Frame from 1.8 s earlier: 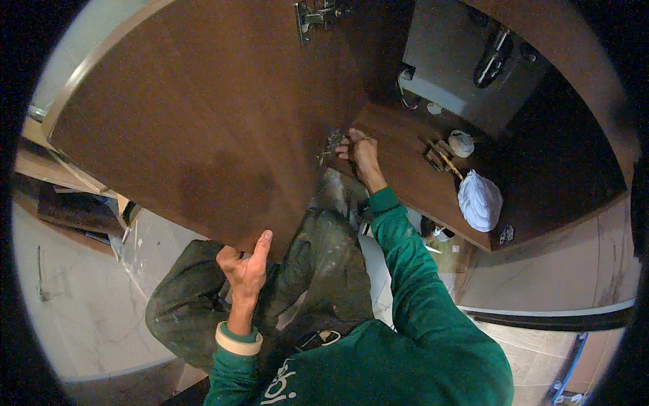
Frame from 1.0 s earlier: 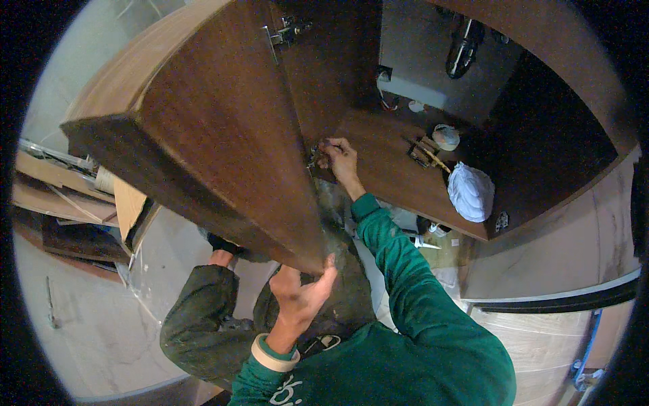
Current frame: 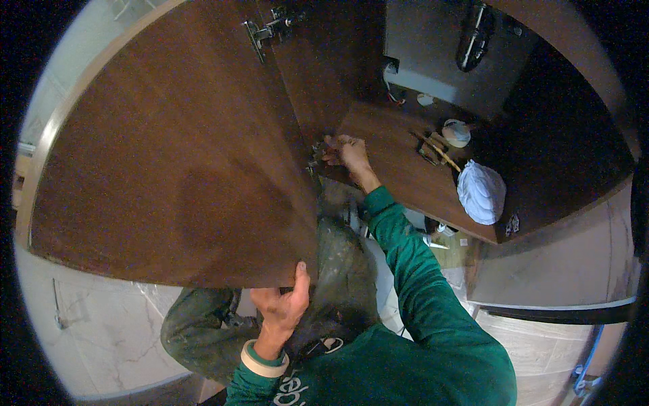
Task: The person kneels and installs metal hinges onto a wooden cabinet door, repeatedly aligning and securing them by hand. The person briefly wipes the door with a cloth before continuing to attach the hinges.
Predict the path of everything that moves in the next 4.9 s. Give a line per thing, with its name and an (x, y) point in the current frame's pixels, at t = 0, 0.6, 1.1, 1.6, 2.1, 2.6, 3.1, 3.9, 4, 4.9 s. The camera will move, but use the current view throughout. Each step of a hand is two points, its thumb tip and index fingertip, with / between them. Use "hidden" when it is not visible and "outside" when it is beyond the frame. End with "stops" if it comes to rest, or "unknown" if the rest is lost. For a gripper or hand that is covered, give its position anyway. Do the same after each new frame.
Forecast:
brown wooden cabinet door with metal hinges: (182, 157) (179, 188) (177, 195) (182, 186) (194, 199) (258, 189) (249, 196) (233, 237) (243, 231) (229, 225)
left hand: (302, 267)/(292, 264) (302, 277)/(278, 264) (303, 281)/(287, 269) (307, 272)/(291, 260) (306, 271)/(301, 264) (283, 273)/(289, 261) (295, 294)/(288, 286) (245, 308)/(231, 296) (248, 307)/(234, 294) (244, 313)/(232, 298)
right hand: (327, 140)/(327, 143) (333, 123)/(333, 131) (342, 106)/(348, 107) (329, 142)/(329, 145) (330, 150)/(331, 152) (333, 146)/(331, 148) (334, 159)/(338, 160) (335, 136)/(332, 121) (322, 129)/(308, 106) (324, 139)/(287, 132)

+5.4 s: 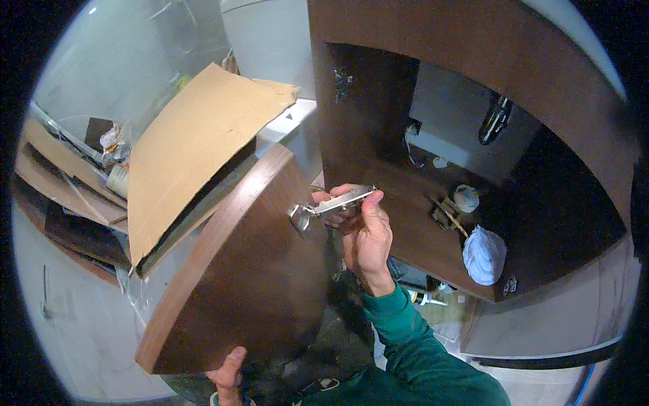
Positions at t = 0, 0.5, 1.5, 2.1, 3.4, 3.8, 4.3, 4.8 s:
brown wooden cabinet door with metal hinges: (248, 279) (248, 308) (249, 312) (224, 255) (236, 194) (234, 184) (232, 188) (237, 190)
left hand: (237, 353)/(220, 335) (231, 367)/(205, 342) (221, 378)/(208, 359) (207, 351)/(207, 337) (212, 288)/(201, 275) (206, 284)/(192, 270) (208, 295)/(200, 279) (211, 284)/(206, 271)
right hand: (382, 190)/(334, 189) (382, 199)/(339, 206) (380, 206)/(366, 183) (370, 155)/(369, 113) (348, 111)/(352, 104) (342, 108)/(349, 105) (347, 104)/(347, 111) (355, 102)/(355, 97)

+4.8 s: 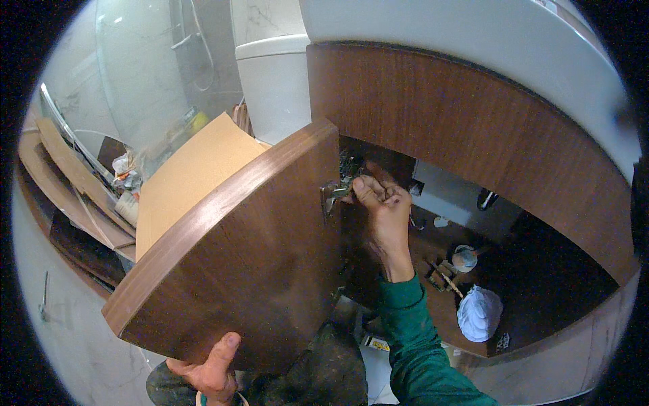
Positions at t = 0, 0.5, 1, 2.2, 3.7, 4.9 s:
left hand: (216, 339)/(213, 327) (230, 344)/(208, 329) (226, 341)/(197, 324) (230, 333)/(184, 305) (216, 351)/(201, 337) (232, 338)/(222, 321)
right hand: (357, 182)/(358, 175) (348, 196)/(363, 174) (344, 188)/(367, 161) (352, 183)/(372, 162) (347, 196)/(363, 169) (361, 179)/(371, 164)

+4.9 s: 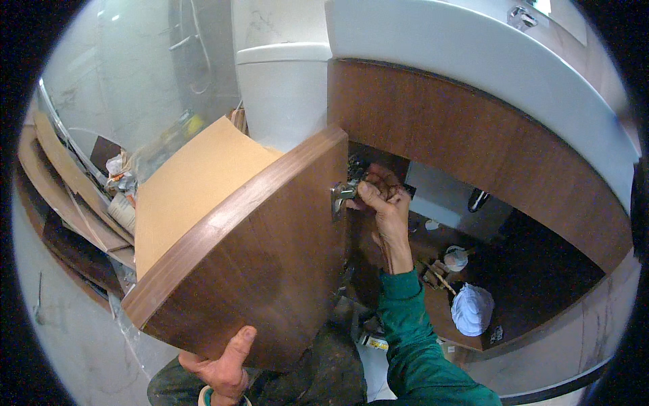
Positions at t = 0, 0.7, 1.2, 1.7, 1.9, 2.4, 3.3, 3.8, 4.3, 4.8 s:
brown wooden cabinet door with metal hinges: (259, 264) (249, 251) (259, 257) (261, 253) (259, 249) (250, 255) (245, 255) (264, 325) (249, 345) (238, 341)
left hand: (241, 336)/(231, 320) (238, 327)/(214, 312) (256, 333)/(206, 307) (250, 325)/(198, 300) (241, 312)/(195, 289) (229, 306)/(216, 292) (247, 340)/(238, 329) (244, 389)/(213, 373) (171, 391)/(156, 383) (159, 394)/(151, 387)
right hand: (363, 181)/(371, 168) (359, 174)/(369, 160) (362, 176)/(374, 162) (365, 176)/(374, 163) (363, 175)/(373, 163) (363, 169)/(373, 158) (376, 175)/(383, 159) (359, 273)/(370, 247) outside outside

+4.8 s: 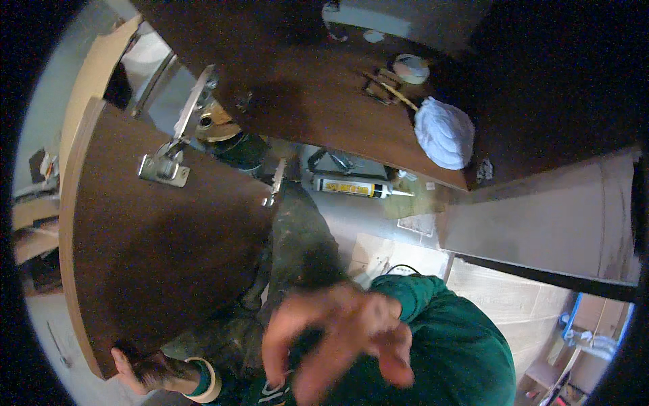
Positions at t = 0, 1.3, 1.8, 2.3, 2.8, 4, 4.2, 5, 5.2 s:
brown wooden cabinet door with metal hinges: (162, 244) (159, 222) (95, 238) (98, 183) (104, 181) (111, 183) (108, 181) (121, 158) (113, 163)
left hand: (120, 347)/(111, 345) (115, 330)/(101, 316) outside/(103, 398) (77, 355)/(64, 343) (78, 342)/(65, 329) (104, 354)/(88, 343) (102, 348)/(86, 337) (132, 286)/(112, 270) (135, 276)/(117, 264)
right hand: (373, 367)/(317, 365) (283, 162)/(283, 157) (267, 131)/(270, 125) (261, 94)/(260, 94) (259, 99)/(263, 94) (262, 99)/(264, 97) stops

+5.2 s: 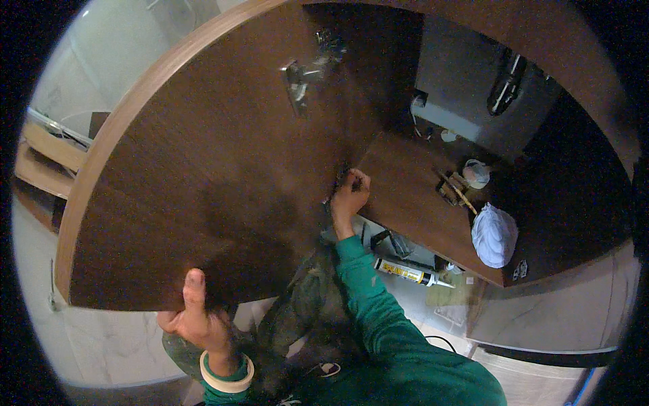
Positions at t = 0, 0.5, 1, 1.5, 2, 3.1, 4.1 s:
brown wooden cabinet door with metal hinges: (208, 178) (207, 180) (202, 181) (199, 183) (199, 177) (223, 160) (212, 151)
left hand: (203, 290)/(187, 271) (197, 284)/(183, 272) (192, 284)/(175, 269) (185, 293)/(172, 276) (186, 272)/(180, 266) (199, 241)/(192, 237) (206, 258)/(185, 242)
right hand: (353, 172)/(352, 172) (356, 171)/(353, 171) (353, 171)/(351, 172) (353, 166)/(352, 175) (354, 161)/(350, 171) (355, 166)/(358, 164) (316, 67)/(346, 38)

